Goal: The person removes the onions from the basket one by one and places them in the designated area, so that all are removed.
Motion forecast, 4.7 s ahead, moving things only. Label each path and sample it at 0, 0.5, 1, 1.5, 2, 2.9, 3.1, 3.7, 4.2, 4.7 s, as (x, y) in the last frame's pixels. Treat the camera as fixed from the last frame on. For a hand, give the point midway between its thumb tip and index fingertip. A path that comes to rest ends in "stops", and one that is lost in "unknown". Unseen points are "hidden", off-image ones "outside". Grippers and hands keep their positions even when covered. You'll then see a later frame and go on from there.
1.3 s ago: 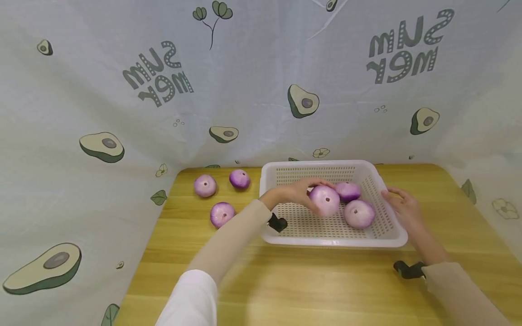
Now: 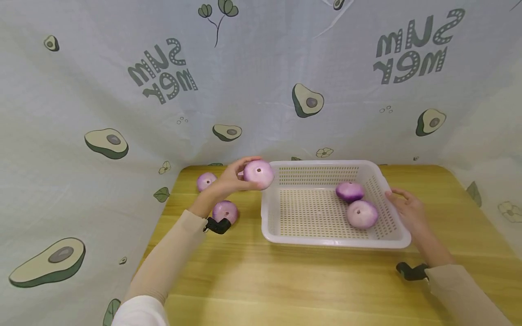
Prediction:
medium pale purple onion: (259, 174) (228, 176) (209, 183) (196, 193) (192, 203) (192, 207) (191, 209) (186, 212) stops
left hand: (271, 172) (240, 175) (219, 182) (205, 192) (201, 201) (199, 205) (195, 205) (198, 188) (223, 169) (269, 164)

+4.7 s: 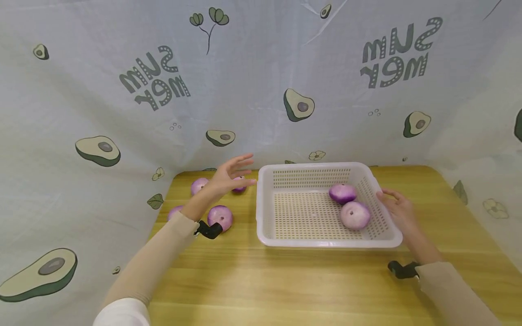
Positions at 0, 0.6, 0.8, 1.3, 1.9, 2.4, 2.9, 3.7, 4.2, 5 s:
large pale purple onion: (355, 216) (355, 216) (355, 216) (355, 216) (355, 216) (356, 215) (356, 215) (357, 222) (358, 224) (355, 205)
left hand: (263, 168) (315, 171) (326, 175) (349, 192) (359, 205) (360, 210) (366, 212) (369, 220) (370, 222) (367, 202)

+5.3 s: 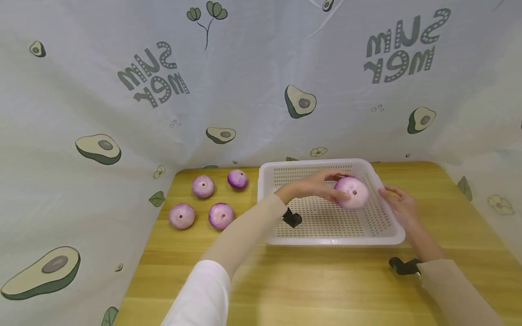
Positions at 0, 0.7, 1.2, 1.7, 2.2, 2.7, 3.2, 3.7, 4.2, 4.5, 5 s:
large pale purple onion: (352, 193) (316, 179) (283, 179) (245, 186) (218, 204) (197, 229) (197, 242) (196, 246) stops
left hand: (361, 188) (323, 175) (291, 173) (253, 181) (224, 200) (204, 226) (203, 238) (203, 242) (204, 243) (200, 242) (191, 221)

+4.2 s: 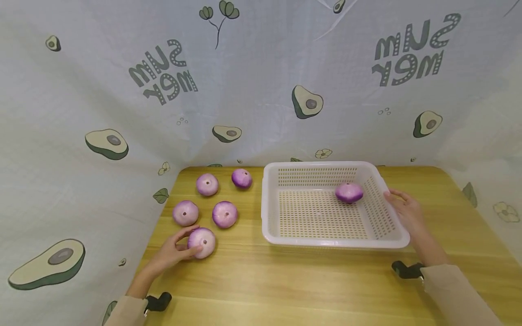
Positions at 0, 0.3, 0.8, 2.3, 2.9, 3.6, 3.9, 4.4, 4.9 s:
left hand: (208, 241) (204, 239) (195, 218) (293, 157) (328, 165) (350, 178) (353, 180) (356, 185) (359, 188)

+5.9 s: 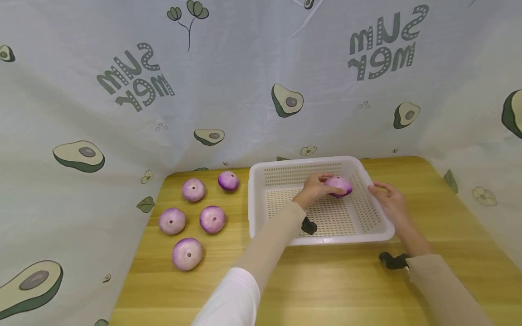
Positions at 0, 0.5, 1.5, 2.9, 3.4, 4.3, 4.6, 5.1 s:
dark purple onion: (338, 187) (337, 184) (295, 170) (190, 200) (170, 219) (156, 245) (157, 249) (159, 250)
left hand: (351, 185) (350, 182) (305, 168) (197, 199) (177, 220) (161, 246) (163, 250) (166, 251)

